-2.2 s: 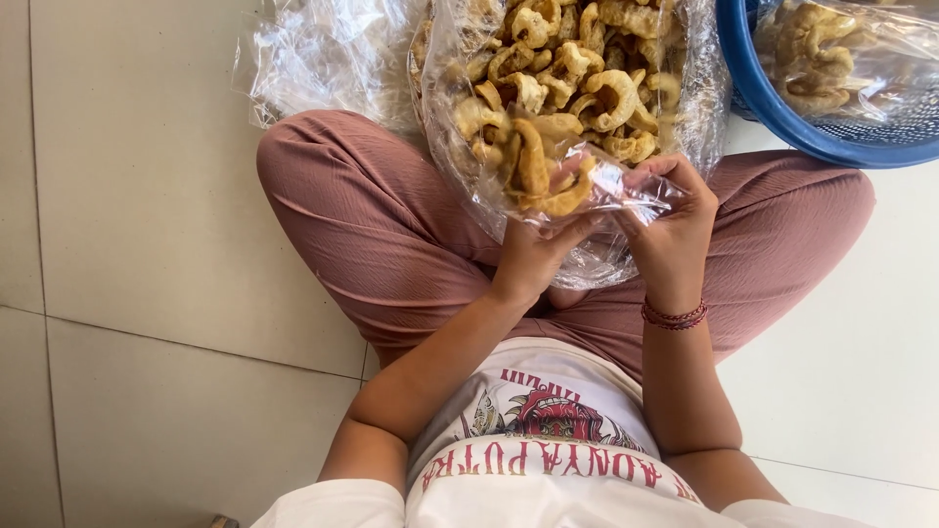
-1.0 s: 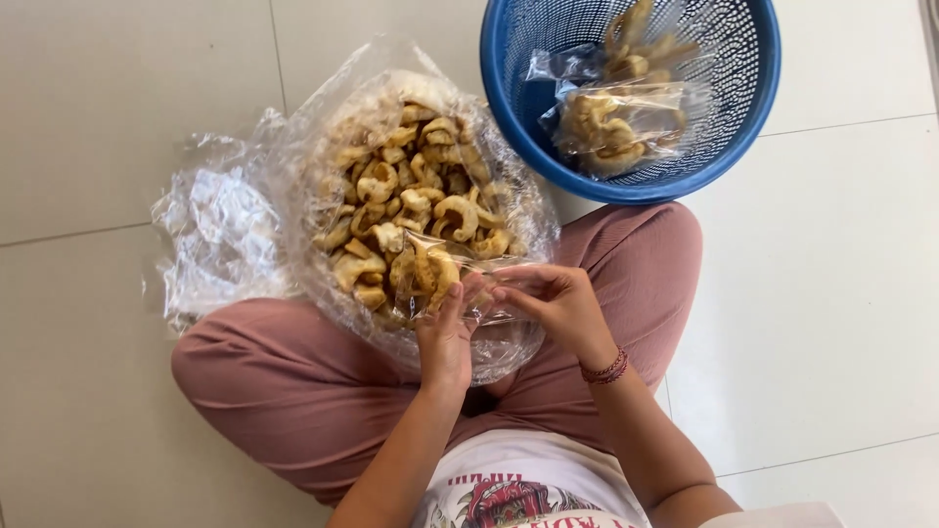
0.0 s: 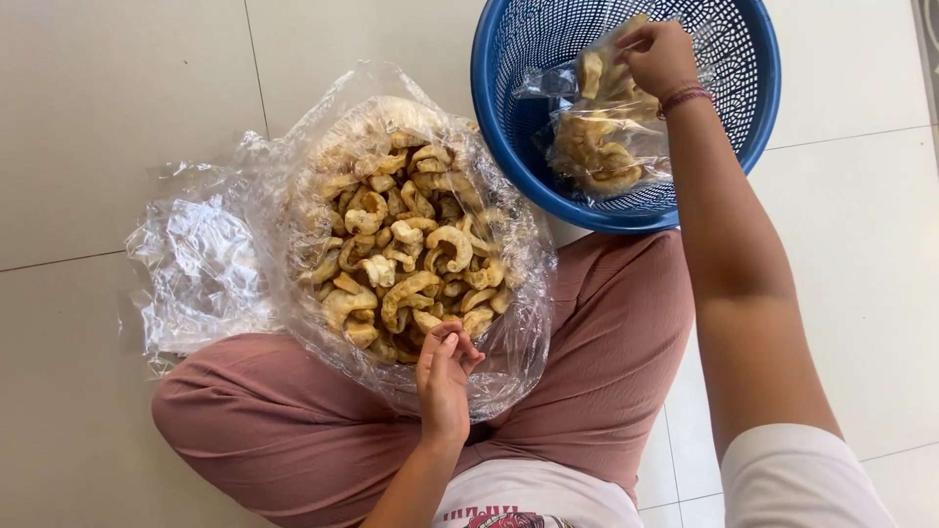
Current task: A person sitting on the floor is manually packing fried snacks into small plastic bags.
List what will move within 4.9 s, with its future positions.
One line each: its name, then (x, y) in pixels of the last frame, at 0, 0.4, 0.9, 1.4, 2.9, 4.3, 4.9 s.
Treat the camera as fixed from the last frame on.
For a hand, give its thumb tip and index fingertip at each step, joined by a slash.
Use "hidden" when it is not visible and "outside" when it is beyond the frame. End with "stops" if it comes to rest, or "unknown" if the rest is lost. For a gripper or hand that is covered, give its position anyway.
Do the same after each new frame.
small clear bag of fried snacks: (613, 76) (614, 87) (560, 136) stops
small clear plastic bag: hidden hidden hidden hidden (178, 262) (341, 378) (388, 429)
left hand: (450, 342)/(457, 325) (413, 351)/(412, 339) (199, 264)/(126, 254) (194, 251)/(149, 248) (156, 248)/(145, 236) (286, 398)/(262, 379) (334, 431)/(321, 432)
right hand: (628, 54)/(619, 52) (656, 44)/(667, 23) (575, 183)/(570, 187) (577, 163)/(577, 171) (577, 178)/(576, 185) (377, 380)/(363, 328) (433, 380)/(427, 358)

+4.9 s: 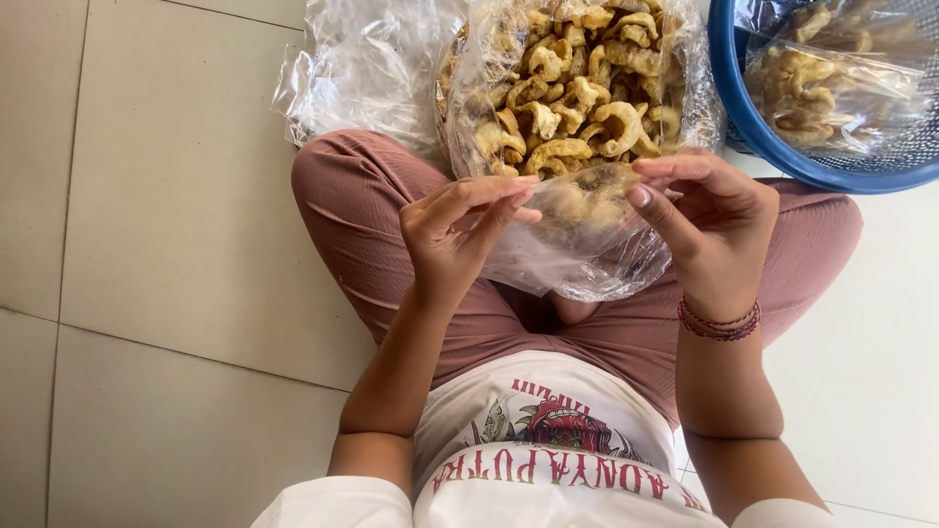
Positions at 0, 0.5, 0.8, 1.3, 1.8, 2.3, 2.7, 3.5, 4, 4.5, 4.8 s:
small clear plastic bag: (575, 220) (552, 238) (542, 238) (529, 242) (526, 233) (550, 214) (567, 194) (637, 161) (614, 238) (599, 275) (598, 284)
small clear plastic bag: hidden hidden hidden hidden hidden (498, 229) (501, 200) (362, 77) (410, 97) stops
left hand: (525, 202)/(519, 194) (510, 203)/(509, 210) (501, 201)/(499, 208) (494, 198)/(490, 205) (485, 178)/(482, 181) (515, 189)/(515, 191) (474, 179)/(474, 187) (370, 21)/(341, 3) (621, 244)/(632, 206) (607, 252)/(604, 238) (607, 257)/(591, 253)
right hand: (633, 195)/(647, 166) (611, 176)/(613, 172) (599, 167)/(598, 164) (591, 164)/(588, 163) (573, 179)/(570, 174) (579, 176)/(575, 169) (623, 153)/(608, 154) (727, 126)/(725, 124) (641, 199)/(644, 196) (636, 231)/(653, 218) (645, 231)/(660, 221)

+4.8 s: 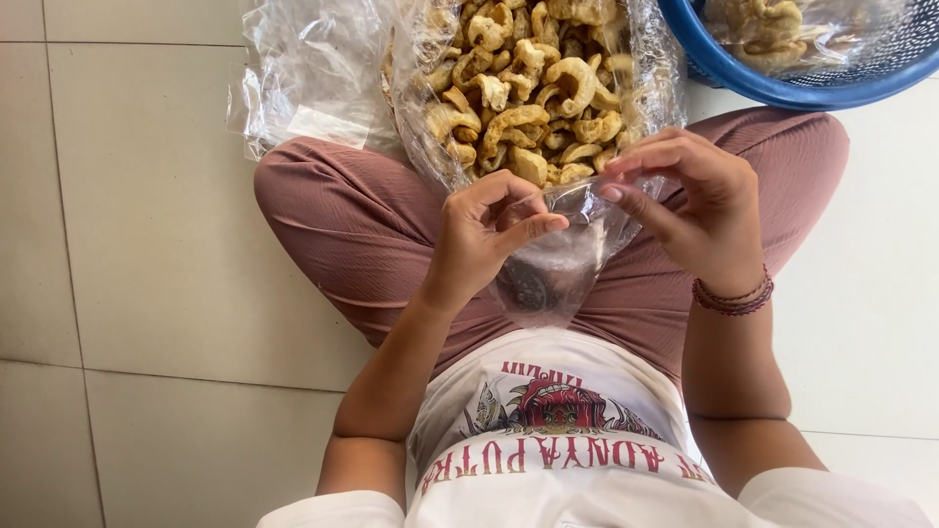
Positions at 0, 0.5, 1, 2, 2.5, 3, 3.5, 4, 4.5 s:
small clear plastic bag: (558, 249) (576, 240) (568, 247) (562, 247) (568, 195) (544, 159) (537, 190) (546, 143) (539, 195)
left hand: (563, 220)/(547, 219) (562, 215)/(583, 205) (562, 233)/(562, 213) (559, 228)/(556, 211) (561, 209)/(543, 182) (550, 192)/(553, 176) (542, 215)/(530, 202) (539, 206)/(549, 199) (550, 218)/(552, 210)
right hand: (597, 186)/(609, 172) (610, 205)/(614, 195) (609, 228)/(600, 217) (602, 248)/(582, 216) (572, 204)/(585, 185) (551, 210)/(552, 218) (554, 226)/(562, 211) (560, 224)/(573, 208) (558, 235)/(572, 219)

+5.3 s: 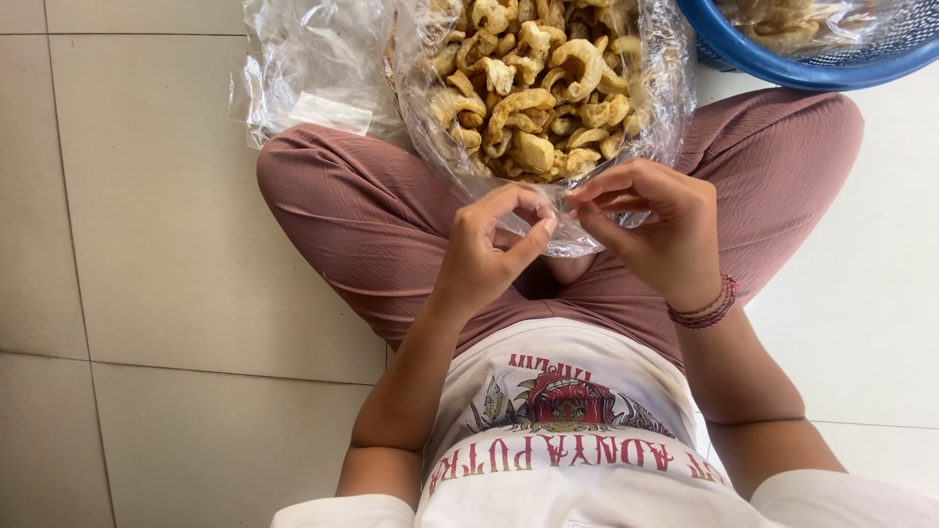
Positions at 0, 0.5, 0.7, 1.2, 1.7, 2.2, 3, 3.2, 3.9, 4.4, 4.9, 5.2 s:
small clear plastic bag: (540, 205) (536, 183) (552, 177) (509, 181) (478, 182) (413, 159) (432, 158) (444, 158) (494, 148) (500, 169) (414, 162) (380, 161)
long curved fried snack: (518, 104) (518, 104) (518, 104) (518, 104) (518, 104) (511, 104) (513, 161) (495, 166) (493, 149) (476, 152) (407, 159) (362, 154)
left hand: (551, 221)/(550, 216) (570, 224)/(567, 223) (588, 226)/(585, 226) (525, 193)/(541, 152) (447, 167)/(447, 125) (366, 150)/(383, 98) (381, 145)/(405, 110) (397, 149)/(400, 100) (479, 168)/(460, 96) (489, 177)/(474, 112) (392, 176)/(389, 127) (355, 172)/(347, 126)
right hand: (569, 200)/(580, 190) (571, 205)/(567, 212) (577, 182)/(579, 174) (546, 194)/(544, 190) (503, 208)/(528, 210) (543, 117)/(546, 87) (560, 193)/(584, 161) (536, 198)/(561, 166) (532, 186)/(565, 170) (554, 185)/(548, 176) (572, 114)/(578, 83) (521, 128)/(525, 118)

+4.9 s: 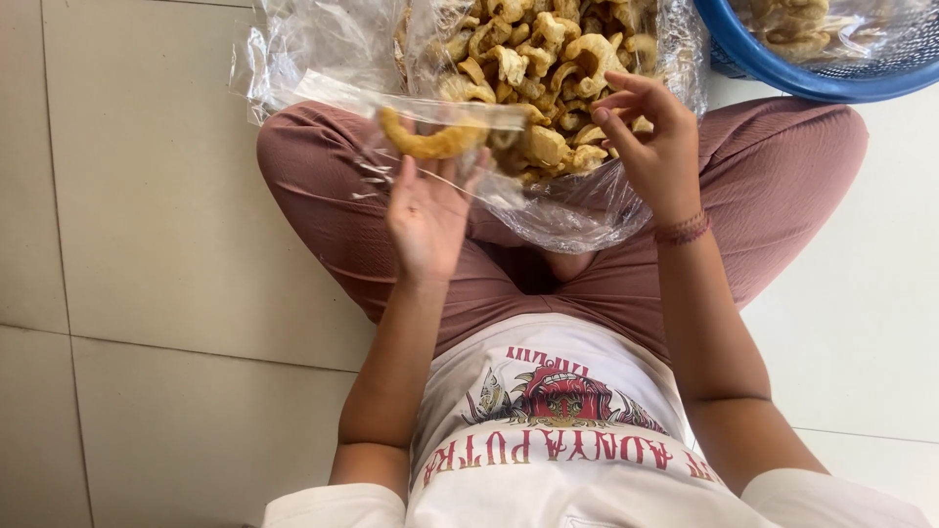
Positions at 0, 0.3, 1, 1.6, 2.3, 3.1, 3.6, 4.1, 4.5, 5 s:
small clear plastic bag: (433, 147) (398, 144) (422, 137) (508, 151) (551, 176) (580, 179) (575, 172) (567, 142) (609, 138) (617, 121)
long curved fried snack: (431, 142) (387, 135) (409, 130) (491, 139) (533, 158) (547, 160) (540, 158) (525, 134) (567, 131) (584, 116)
short curled fried snack: hidden (552, 120) (526, 124) (564, 185) (563, 210) (555, 201) (521, 185) (509, 164) (547, 160) (563, 142)
left hand: (410, 160)/(409, 109) (372, 153)/(366, 105) (392, 151)/(387, 98) (470, 155)/(485, 111) (538, 184)/(564, 152) (586, 211)/(586, 157) (572, 192)/(575, 163) (570, 159)/(573, 125) (604, 153)/(591, 128) (604, 146)/(592, 120)
right hand: (597, 109)/(606, 78) (539, 121)/(544, 110) (532, 133)/(541, 121) (593, 203)/(606, 193) (616, 208)/(608, 216) (604, 198)/(616, 189) (605, 206)/(594, 197) (688, 173)/(679, 116) (642, 153)/(665, 129) (656, 128)/(673, 107)

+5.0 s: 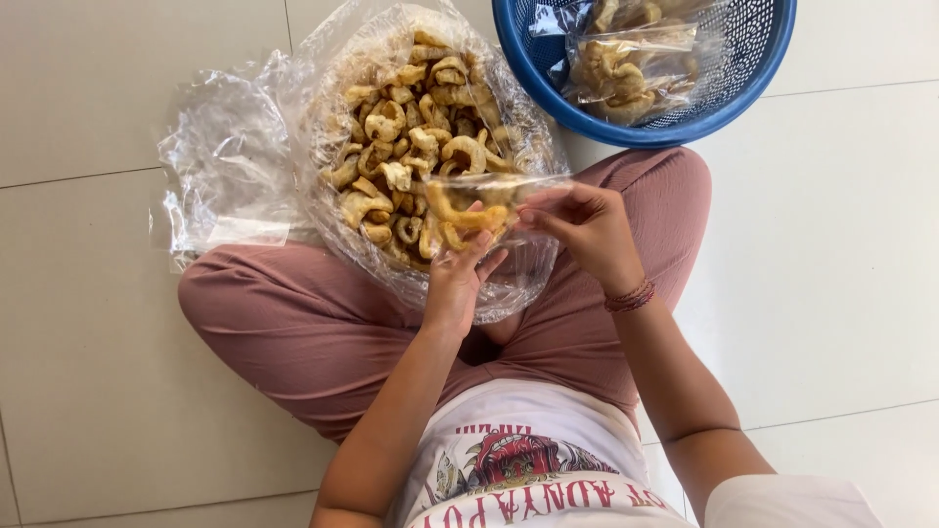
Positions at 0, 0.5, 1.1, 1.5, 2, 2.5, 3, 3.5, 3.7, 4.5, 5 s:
small clear plastic bag: (487, 217) outside outside outside outside outside hidden hidden hidden hidden hidden
small clear plastic bag: (242, 201) (242, 201) (242, 201) (242, 201) (245, 209) (316, 220) (478, 318) (478, 341) (473, 350) (476, 363) (481, 365)
long curved fried snack: (462, 216) outside outside outside outside hidden hidden hidden hidden hidden hidden
short curled fried snack: (453, 239) outside (576, 10) (576, 10) (576, 10) hidden hidden hidden hidden hidden hidden
left hand: (486, 237)/(474, 213) (380, 268)/(384, 238) (264, 168)/(225, 139) (233, 164)/(170, 164) (251, 213)/(240, 227) (297, 243)/(310, 230) (467, 364)/(454, 300) (460, 320)/(462, 297) (456, 326)/(457, 302) (472, 330)/(472, 311) (482, 335)/(487, 323)
right hand: (517, 219)/(525, 199) outside outside (632, 48)/(636, 51) (625, 47)/(632, 54) (513, 192)/(514, 181) (493, 274)/(496, 261) (512, 287)/(518, 266) (514, 288)/(520, 274) (502, 302)/(508, 304) (487, 337)/(487, 324)

